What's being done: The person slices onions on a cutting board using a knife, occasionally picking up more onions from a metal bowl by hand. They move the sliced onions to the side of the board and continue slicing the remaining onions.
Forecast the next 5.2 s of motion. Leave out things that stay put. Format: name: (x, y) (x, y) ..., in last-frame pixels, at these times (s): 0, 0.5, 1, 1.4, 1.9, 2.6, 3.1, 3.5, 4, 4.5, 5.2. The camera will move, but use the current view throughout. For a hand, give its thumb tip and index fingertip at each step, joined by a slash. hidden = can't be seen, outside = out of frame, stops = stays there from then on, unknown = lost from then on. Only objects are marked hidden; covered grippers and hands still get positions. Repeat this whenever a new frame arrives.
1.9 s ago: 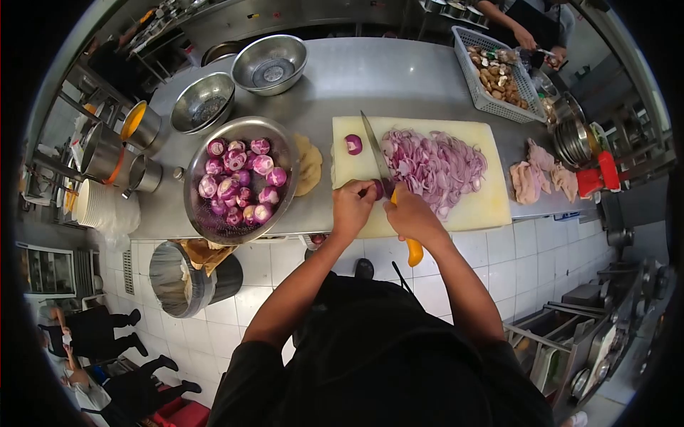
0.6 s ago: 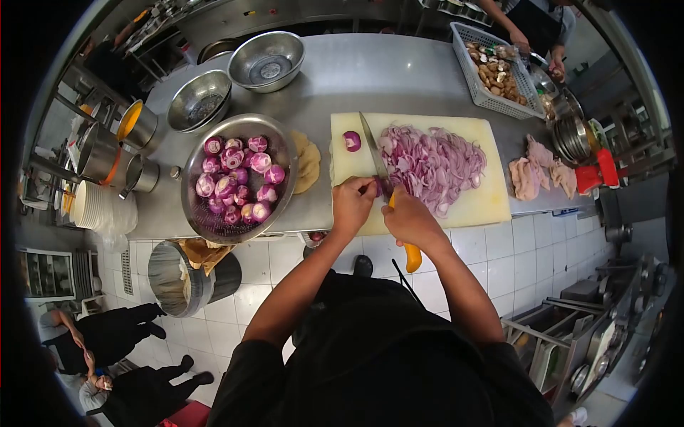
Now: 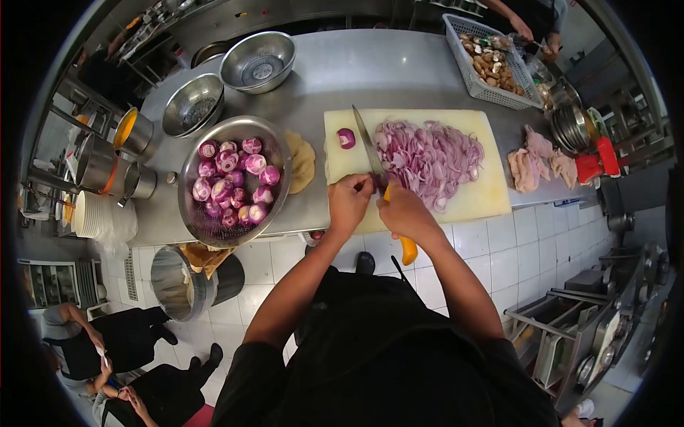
yellow-handled knife: (381, 179) (375, 178) (383, 189) (374, 176) (389, 171) (373, 180) (366, 171) (364, 168) (363, 170) (362, 172) (365, 179)
peeled red onion half: (346, 138) (346, 138) (346, 138) (346, 138) (345, 137) (354, 174) stops
left hand: (368, 180)/(368, 177) (369, 180)/(369, 177) (369, 181)/(370, 176) (369, 179)/(368, 175) (354, 152)/(353, 145) (353, 179)/(348, 168) stops
right hand: (382, 202)/(390, 194) (375, 201)/(385, 193) (382, 210)/(391, 204) (375, 201)/(385, 194) (384, 192)/(393, 190) (375, 200)/(385, 192) (364, 193)/(376, 186) (367, 191)/(376, 183) (363, 195)/(374, 183) (365, 199)/(375, 187) (365, 201)/(376, 193)

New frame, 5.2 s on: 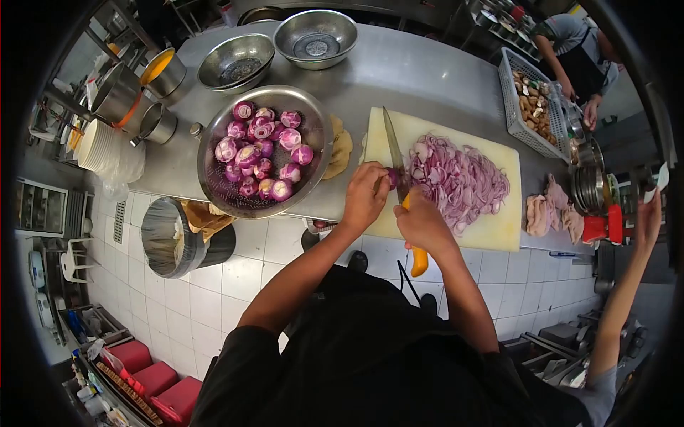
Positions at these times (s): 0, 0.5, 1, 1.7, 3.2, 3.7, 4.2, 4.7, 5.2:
yellow-handled knife: (402, 186) (406, 187) (397, 176) (398, 187) (411, 192) (409, 194) (410, 198) (404, 194) (405, 191)
right hand: (397, 207)/(408, 202) (402, 208)/(413, 202) (394, 202)/(404, 194) (395, 206)/(401, 195) (403, 207)/(406, 201) (403, 207)/(406, 203) (408, 218)/(415, 211) (403, 218)/(409, 212) (401, 211)/(412, 204)

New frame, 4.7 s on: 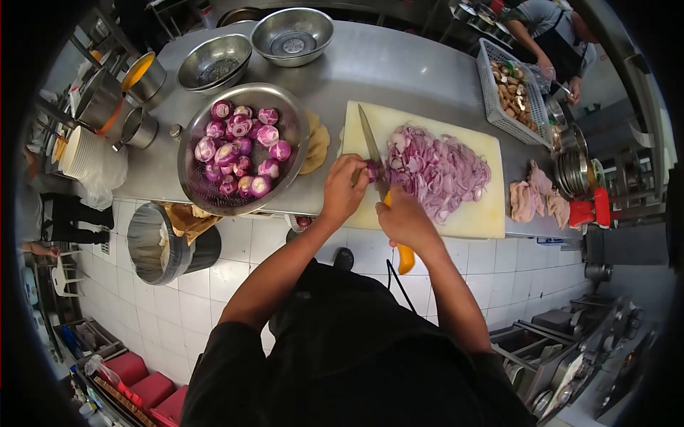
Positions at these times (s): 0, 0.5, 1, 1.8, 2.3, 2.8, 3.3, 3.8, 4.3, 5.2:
yellow-handled knife: (383, 184) (382, 181) (381, 176) (377, 177) (378, 179) (388, 170) (387, 182) (384, 176) (380, 173) (385, 182)
left hand: (364, 171)/(362, 166) (364, 170)/(361, 166) (365, 170)/(362, 166) (365, 171)/(362, 167) (365, 170)/(362, 167) (368, 174)/(376, 166) (370, 171)/(367, 173) stops
right hand: (383, 207)/(388, 202) (379, 200)/(391, 193) (377, 194)/(390, 190) (374, 198)/(384, 191) (374, 198)/(386, 192) (384, 193)/(393, 187) (386, 201)/(395, 196) (383, 195)/(392, 189) (379, 197)/(387, 192) (383, 201)/(392, 197)

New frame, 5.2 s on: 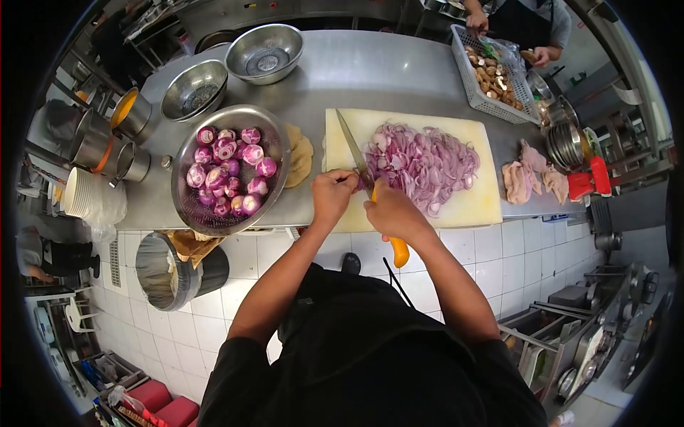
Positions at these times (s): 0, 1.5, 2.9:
yellow-handled knife: (369, 184) (367, 185) (400, 178)
left hand: (354, 176)/(356, 176) (354, 176)/(356, 176) (399, 150)/(398, 142)
right hand: (368, 203)/(378, 197) (367, 204)/(377, 199) (403, 219)/(410, 207)

